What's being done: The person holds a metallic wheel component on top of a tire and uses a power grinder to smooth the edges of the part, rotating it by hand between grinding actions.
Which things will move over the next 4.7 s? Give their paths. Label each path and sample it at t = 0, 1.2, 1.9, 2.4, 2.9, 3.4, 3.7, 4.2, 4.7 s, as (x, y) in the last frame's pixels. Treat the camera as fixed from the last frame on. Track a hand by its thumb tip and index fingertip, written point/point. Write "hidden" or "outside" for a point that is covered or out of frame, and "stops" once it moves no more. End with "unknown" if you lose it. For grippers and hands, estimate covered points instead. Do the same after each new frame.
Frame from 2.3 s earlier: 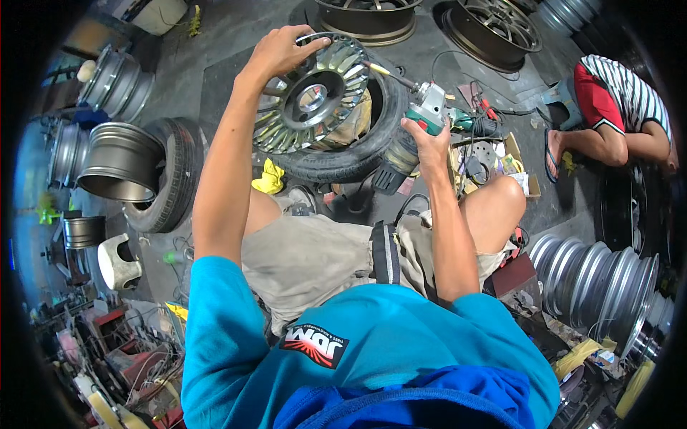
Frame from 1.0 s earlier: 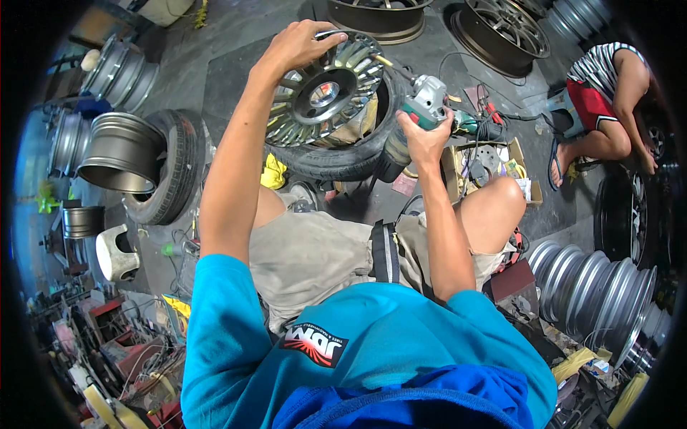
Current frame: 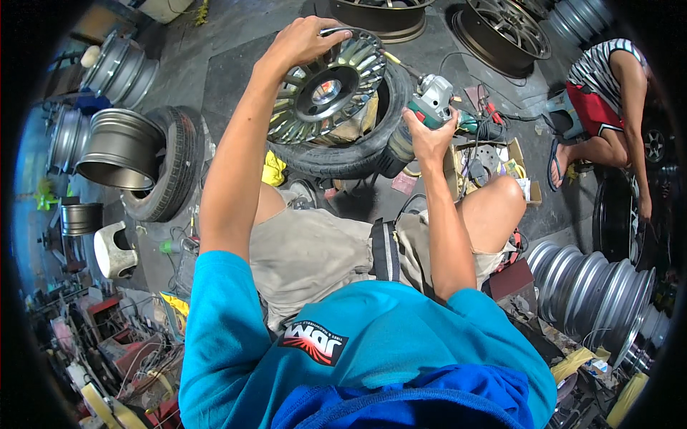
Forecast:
shiny multi-spoke metal wheel center: (325, 89) (322, 91) (320, 93) (315, 88) (304, 91) (315, 87) (320, 83) stops
green and silver power grinder: (420, 120) (392, 133) (401, 129) (414, 142) (437, 103) (418, 102) (413, 109) (413, 110) (422, 101)
left hand: (348, 36)/(340, 30) (335, 37)/(329, 36) (335, 39)/(328, 34) (310, 53)/(297, 50) (293, 69)/(275, 61) (320, 47)/(299, 44) (333, 44)/(308, 38) (339, 41)/(316, 28) (342, 43)/(319, 31)
right hand: (405, 110)/(443, 101) (382, 121)/(412, 113) (397, 115)/(400, 111) (420, 118)/(413, 119) (422, 98)/(440, 80) (403, 97)/(433, 81) (399, 105)/(428, 89) (399, 103)/(427, 89) (409, 91)/(443, 81)

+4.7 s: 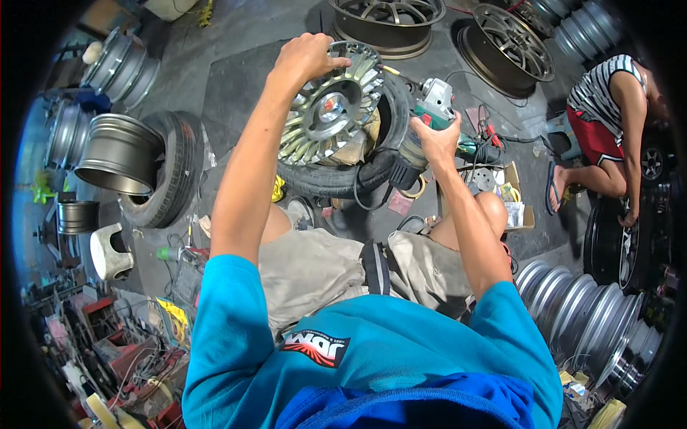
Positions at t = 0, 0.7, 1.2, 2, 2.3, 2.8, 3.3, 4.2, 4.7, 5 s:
green and silver power grinder: (425, 129) (413, 135) (418, 128) (411, 134) (412, 135) (437, 131) (428, 126) (423, 131) (427, 124) (413, 140)
left hand: (349, 65)/(326, 50) (348, 65)/(325, 47) (349, 66)/(325, 48) (340, 64)/(315, 47) (340, 61)/(315, 49) (352, 56)/(335, 48) (354, 58)/(342, 47) (352, 57)/(337, 48) (348, 56)/(333, 46) (338, 54)/(329, 49)
right hand: (413, 118)/(447, 108) (400, 130)/(428, 115) (404, 121)/(433, 109) (406, 121)/(409, 117) (408, 122)/(415, 115) (424, 121)/(449, 111) (414, 120)/(445, 106) (409, 126)/(437, 109) (417, 116)/(446, 107) (408, 127)/(413, 119)

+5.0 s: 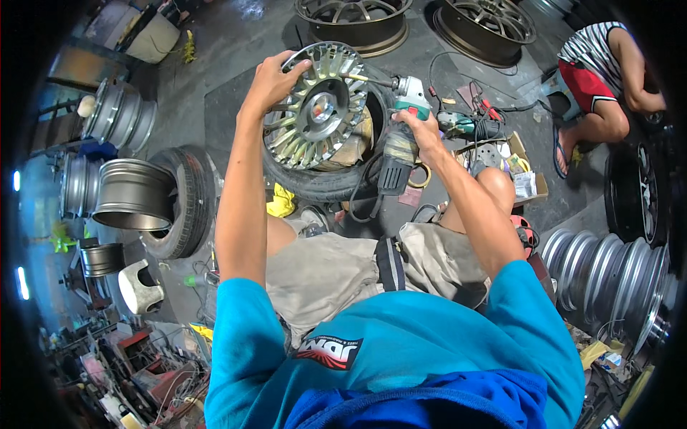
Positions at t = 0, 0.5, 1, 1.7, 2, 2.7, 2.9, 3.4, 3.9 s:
shiny multi-spoke metal wheel center: (319, 106) (318, 108) (301, 123) (315, 112) (316, 112) (316, 113) (317, 111) (313, 113) (311, 114)
left hand: (309, 63)/(302, 60) (306, 66)/(296, 61) (296, 73)/(283, 72) (317, 64)/(311, 51) (311, 64)/(311, 48) (313, 65)/(311, 51) (314, 66)/(316, 50) (308, 66)/(307, 51) (300, 68)/(302, 54)
right hand: (395, 117)/(400, 108) (396, 114)/(396, 113) (402, 121)/(411, 110) (391, 124)/(418, 108) (399, 117)/(425, 105) (394, 114)/(429, 101) (398, 112)/(434, 100) (391, 115)/(412, 107) (390, 120)/(394, 117)

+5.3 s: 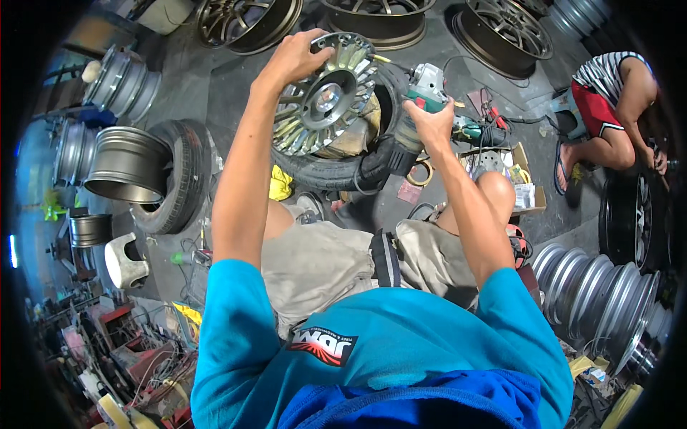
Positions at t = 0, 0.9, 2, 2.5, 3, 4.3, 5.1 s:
shiny multi-spoke metal wheel center: (326, 97) (307, 110) (319, 102) (317, 102) (317, 102) (318, 99) (313, 97)
green and silver power grinder: (418, 114) (418, 127) (417, 121) (412, 125) (407, 128) (408, 121) (394, 133)
left hand: (331, 51)/(327, 39) (312, 54)/(296, 52) (325, 56)/(317, 38) (324, 55)/(316, 39) (325, 55)/(312, 37) (326, 50)/(315, 33) (313, 52)/(301, 46)
right hand: (404, 104)/(442, 97) (403, 123)/(429, 105) (402, 111)/(437, 103) (399, 115)/(431, 103) (395, 118)/(428, 107) (393, 117)/(425, 106) (385, 124)/(404, 116)

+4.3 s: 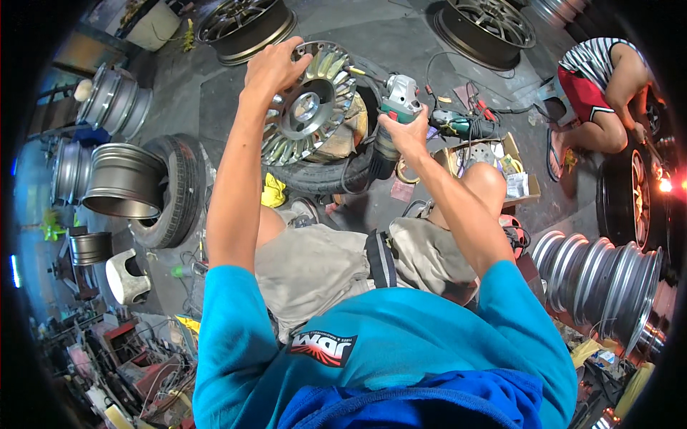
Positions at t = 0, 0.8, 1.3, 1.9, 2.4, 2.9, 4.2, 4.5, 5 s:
shiny multi-spoke metal wheel center: (305, 105) (300, 103) (289, 107) (301, 103) (309, 102) stops
green and silver power grinder: (395, 120) (383, 134) (369, 139) (392, 131) (399, 116) (399, 114) (404, 113) (405, 111) (409, 115)
left hand: (309, 56)/(298, 41) (296, 59)/(285, 54) (278, 65)/(267, 57) (293, 59)/(287, 52) (304, 66)/(303, 61) (306, 66)/(304, 59) (306, 67)/(303, 53) stops
right hand: (379, 117)/(411, 104) (372, 125)/(392, 116) (365, 120)/(367, 120) (377, 126)/(401, 109) (387, 108)/(411, 97) (385, 108)/(414, 95) (387, 104)/(422, 90) (388, 104)/(422, 91) (394, 107)/(429, 95)

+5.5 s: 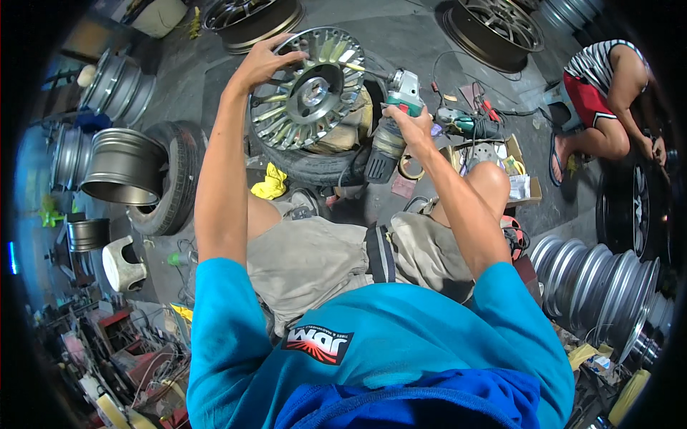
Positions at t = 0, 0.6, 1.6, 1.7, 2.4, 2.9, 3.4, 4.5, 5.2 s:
shiny multi-spoke metal wheel center: (311, 90) (307, 93) (299, 102) stops
green and silver power grinder: (395, 121) (393, 121) (403, 113) (399, 111) (395, 109) (393, 114) (399, 107) (386, 121) (391, 117)
left hand: (305, 57)/(303, 42) (297, 57)/(295, 50) (299, 49)/(284, 46) (301, 49)/(286, 46) (300, 48)/(284, 47) (300, 47)/(285, 42) (303, 47)/(288, 42) (296, 50)/(282, 47) (296, 50)/(285, 50)
right hand: (387, 110)/(404, 103) (387, 106)/(388, 105) (389, 106)/(415, 95) (385, 102)/(414, 93) (380, 104)/(415, 91) (379, 106)/(415, 92) (382, 101)/(419, 90) (374, 112)/(402, 99) (382, 105)/(393, 99)

